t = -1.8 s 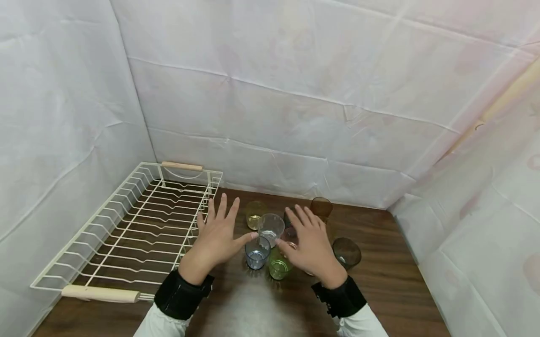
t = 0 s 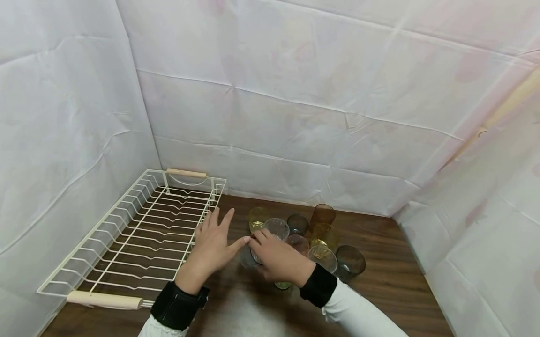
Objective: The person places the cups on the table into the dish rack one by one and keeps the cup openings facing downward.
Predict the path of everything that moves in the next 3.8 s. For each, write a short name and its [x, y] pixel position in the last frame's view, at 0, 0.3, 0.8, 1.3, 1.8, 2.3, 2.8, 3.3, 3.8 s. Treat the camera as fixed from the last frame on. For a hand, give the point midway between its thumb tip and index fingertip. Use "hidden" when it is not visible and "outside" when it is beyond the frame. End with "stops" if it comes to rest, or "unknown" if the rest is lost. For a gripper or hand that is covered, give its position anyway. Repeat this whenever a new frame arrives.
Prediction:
blue glass cup: [251, 255] [260, 243] [282, 225] [291, 227] [294, 226] [292, 228] [285, 232] [283, 233] [255, 214]
left hand: [237, 223] [234, 224] [235, 226] [235, 228] [243, 230] [278, 226] [288, 229] [285, 229] [255, 211]
right hand: [248, 257] [258, 244] [283, 225] [298, 226] [299, 221] [297, 226] [291, 231] [287, 232] [283, 230]

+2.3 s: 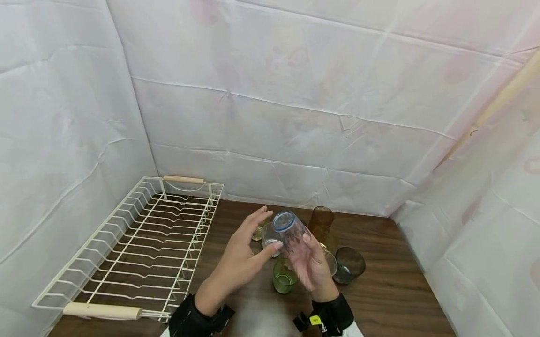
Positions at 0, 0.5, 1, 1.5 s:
blue glass cup: [290, 231] [283, 235] [281, 237] [252, 219]
left hand: [276, 230] [287, 232] [283, 233] [253, 215]
right hand: [295, 229] [289, 235] [285, 235] [282, 233]

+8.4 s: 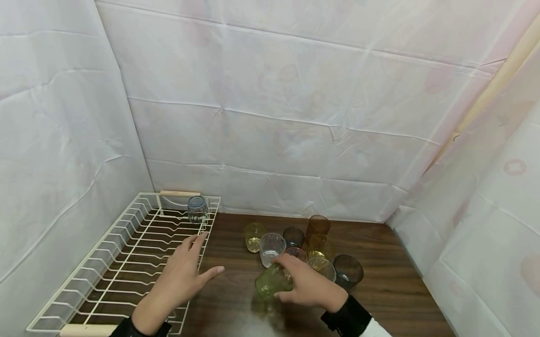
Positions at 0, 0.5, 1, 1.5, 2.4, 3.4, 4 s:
green glass cup: [273, 283] [280, 260] [296, 239] [298, 239] [290, 245] [282, 250] [247, 237]
left hand: [211, 252] [215, 254] [226, 256] [230, 255] [278, 236] [286, 242] [250, 229]
right hand: [270, 280] [282, 257] [300, 238] [302, 239] [292, 247] [285, 256] [287, 250]

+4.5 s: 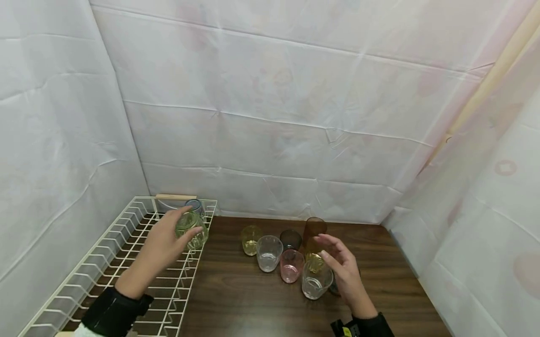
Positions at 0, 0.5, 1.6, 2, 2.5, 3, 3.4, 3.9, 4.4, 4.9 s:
green glass cup: [192, 229] [179, 233] [188, 229] stops
large smoky gray glass cup: [335, 286] [335, 286] [335, 286] [335, 286] [335, 286] [335, 286] [335, 286] [335, 286] [344, 277] [343, 277]
left hand: [192, 219] [178, 225] [183, 226] [184, 225] [184, 225] [184, 225] [185, 226] [184, 225] [183, 225] [178, 228]
right hand: [322, 245] [351, 248] [358, 256] [360, 258] [359, 261] [360, 262] [360, 264] [347, 269] [338, 275] [338, 274]

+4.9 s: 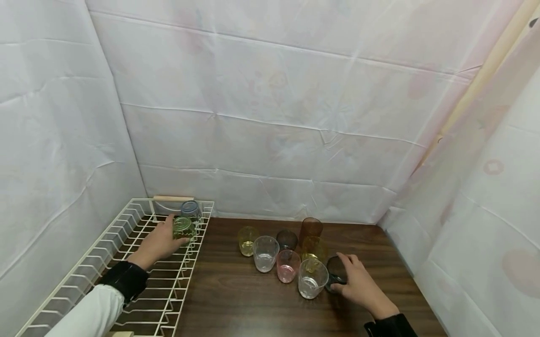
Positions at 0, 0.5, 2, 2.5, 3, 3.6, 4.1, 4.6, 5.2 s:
large smoky gray glass cup: [336, 272] [339, 275] [339, 246] [306, 243] [300, 242] [298, 243] [291, 247] [289, 252] [286, 254]
left hand: [175, 229] [165, 232] [194, 230] [219, 237] [229, 244] [248, 246] [283, 238] [290, 242] [287, 243]
right hand: [334, 272] [337, 274] [346, 248] [315, 245] [308, 245] [307, 244] [301, 251] [296, 257] [292, 256]

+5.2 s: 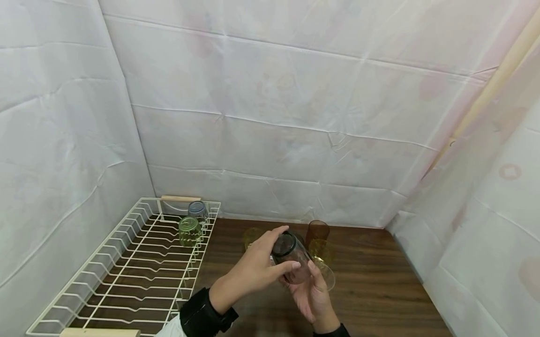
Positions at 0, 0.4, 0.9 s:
large smoky gray glass cup: [292, 256] [284, 254] [244, 237]
left hand: [293, 246] [287, 246] [244, 227]
right hand: [297, 259] [293, 259] [312, 256]

